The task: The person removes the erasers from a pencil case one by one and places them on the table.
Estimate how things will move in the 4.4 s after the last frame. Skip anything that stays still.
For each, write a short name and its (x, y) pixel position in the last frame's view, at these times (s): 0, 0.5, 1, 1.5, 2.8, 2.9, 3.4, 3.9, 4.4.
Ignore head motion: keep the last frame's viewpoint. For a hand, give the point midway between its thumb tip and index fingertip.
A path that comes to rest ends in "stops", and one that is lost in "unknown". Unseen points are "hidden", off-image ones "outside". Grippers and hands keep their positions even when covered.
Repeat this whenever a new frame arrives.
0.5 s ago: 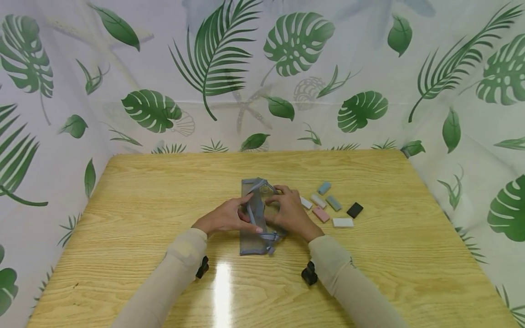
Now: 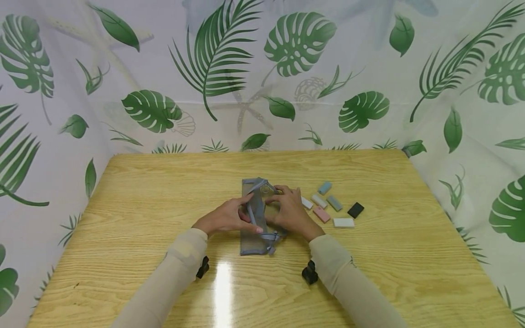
light blue eraser: hidden hidden hidden hidden (268, 209) (269, 209) (278, 209) (290, 210) (302, 215)
right hand: (272, 207) (272, 206) (272, 206) (272, 206) (278, 207) (279, 207) (287, 207) (300, 207) (311, 213)

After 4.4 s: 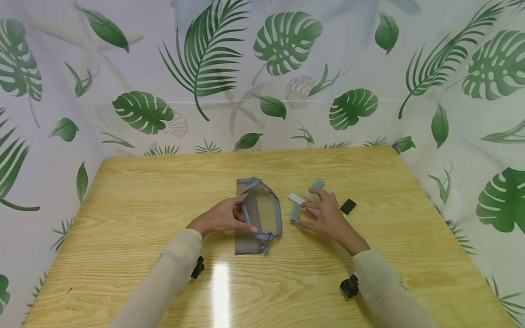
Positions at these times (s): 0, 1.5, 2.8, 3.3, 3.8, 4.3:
left hand: (261, 205) (261, 206) (272, 200) (277, 205) (279, 211) unknown

